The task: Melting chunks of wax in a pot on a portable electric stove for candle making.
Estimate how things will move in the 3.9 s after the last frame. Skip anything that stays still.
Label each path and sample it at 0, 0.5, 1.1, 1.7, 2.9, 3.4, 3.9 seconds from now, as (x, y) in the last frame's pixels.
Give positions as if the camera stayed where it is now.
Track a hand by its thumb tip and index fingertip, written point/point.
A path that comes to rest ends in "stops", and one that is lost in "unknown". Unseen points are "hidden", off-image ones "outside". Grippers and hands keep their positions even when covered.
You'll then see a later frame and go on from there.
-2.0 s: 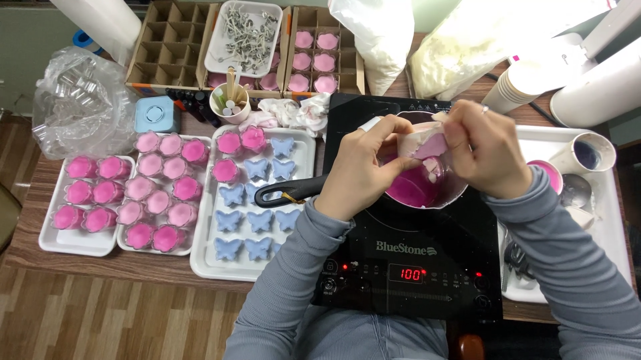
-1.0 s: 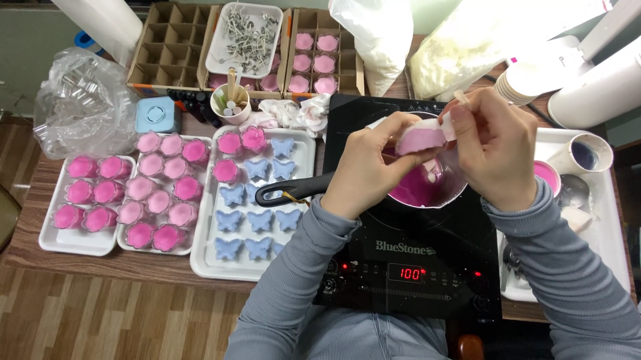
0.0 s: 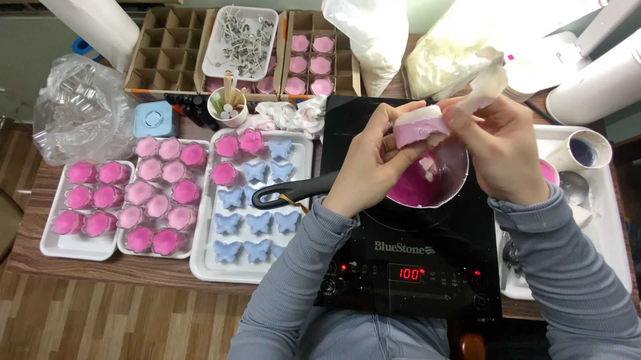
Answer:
pink wax chunk: (421, 131) (420, 137) (422, 137) (417, 146) (423, 140) (419, 142) (422, 149)
torn paper cup base: (418, 116) (420, 123) (426, 123) (419, 132) (422, 125) (420, 129) (427, 136)
torn paper strip: (485, 85) (477, 95) (485, 93) (490, 86) (489, 70) (458, 106) (509, 65)
left hand: (423, 145)/(416, 124) (422, 152)/(417, 123) (427, 158)/(423, 111) (431, 162)/(424, 122) (423, 154)/(412, 121) (434, 157)/(420, 123) (432, 167)/(422, 128)
right hand: (450, 115)/(442, 108) (445, 112)/(451, 110) (460, 103)/(463, 103) (463, 101)/(460, 99) (449, 115)/(447, 109) (436, 120)/(440, 120) (474, 89)/(466, 91)

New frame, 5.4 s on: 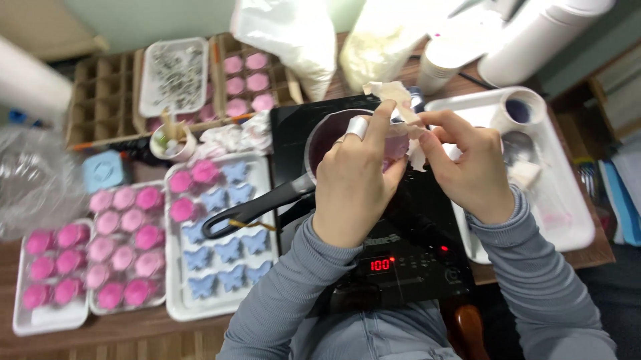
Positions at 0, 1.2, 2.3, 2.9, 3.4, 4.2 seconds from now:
pink wax chunk: (395, 144) (468, 146) (344, 144) (341, 133) stops
torn paper cup base: (403, 130) (473, 132) (351, 130) (351, 121) (353, 122) (349, 117)
torn paper strip: (397, 100) hidden (497, 179) stops
left hand: (400, 156)/(389, 99) (479, 159)/(471, 109) (353, 156)/(337, 121) (363, 147)/(337, 106) (363, 148)/(339, 106) (359, 144)/(332, 105)
right hand: (421, 133)/(417, 122) (497, 134)/(493, 115) (369, 118)/(369, 114) (365, 110)/(368, 110) (367, 119)/(362, 98) (356, 126)/(366, 124)

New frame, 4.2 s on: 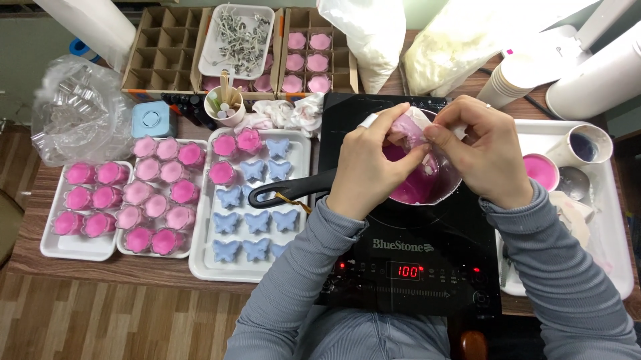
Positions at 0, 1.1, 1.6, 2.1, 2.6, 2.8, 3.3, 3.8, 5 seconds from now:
pink wax chunk: (409, 130) (414, 129) (417, 132) (409, 121) (410, 122) (412, 119) (413, 123) (412, 123) (418, 120)
torn paper cup base: (421, 119) (424, 115) (427, 116) (422, 109) (419, 107) (418, 105) (420, 109) (424, 108) (434, 107)
left hand: (426, 149)/(407, 104) (427, 149)/(413, 100) (429, 150)/(420, 98) (434, 143)/(405, 93) (420, 137)/(403, 95) (419, 135)/(404, 96) (426, 136)/(403, 97) (433, 140)/(403, 106) (440, 139)/(417, 98)
right hand: (426, 129)/(436, 130) (425, 130)/(436, 139) (432, 125)/(440, 139) (443, 117)/(439, 111) (433, 131)/(436, 124) (428, 130)/(432, 122) (439, 128)/(443, 128) (434, 128)/(444, 127) (444, 117)/(444, 132)

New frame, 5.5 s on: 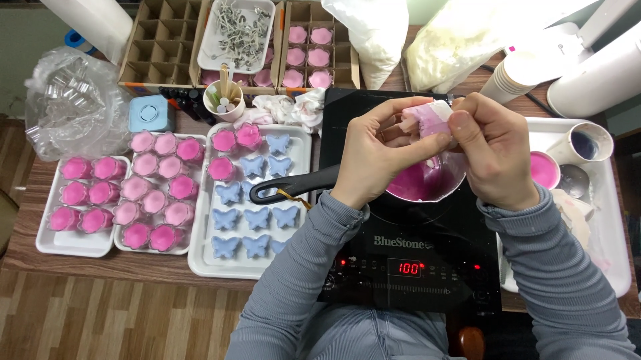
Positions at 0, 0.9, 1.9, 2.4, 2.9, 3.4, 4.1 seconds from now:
pink wax chunk: (427, 122) (422, 126) (417, 147) (412, 160) (406, 173) (401, 186) (401, 186)
torn paper cup base: (442, 110) (439, 114) (456, 121) (460, 122) (463, 120) (443, 132) (421, 130)
left hand: (439, 141)/(432, 103) (443, 145)/(425, 110) (420, 157)/(407, 144) (413, 149)/(409, 148) (419, 145)/(415, 143) (424, 147)/(428, 110) (418, 135)/(399, 136)
right hand: (455, 113)/(453, 135) (449, 119)/(454, 135) (471, 99)/(466, 121) (473, 103)/(467, 125) (476, 102)/(470, 122) (460, 114)/(460, 134) (428, 134)/(437, 123)

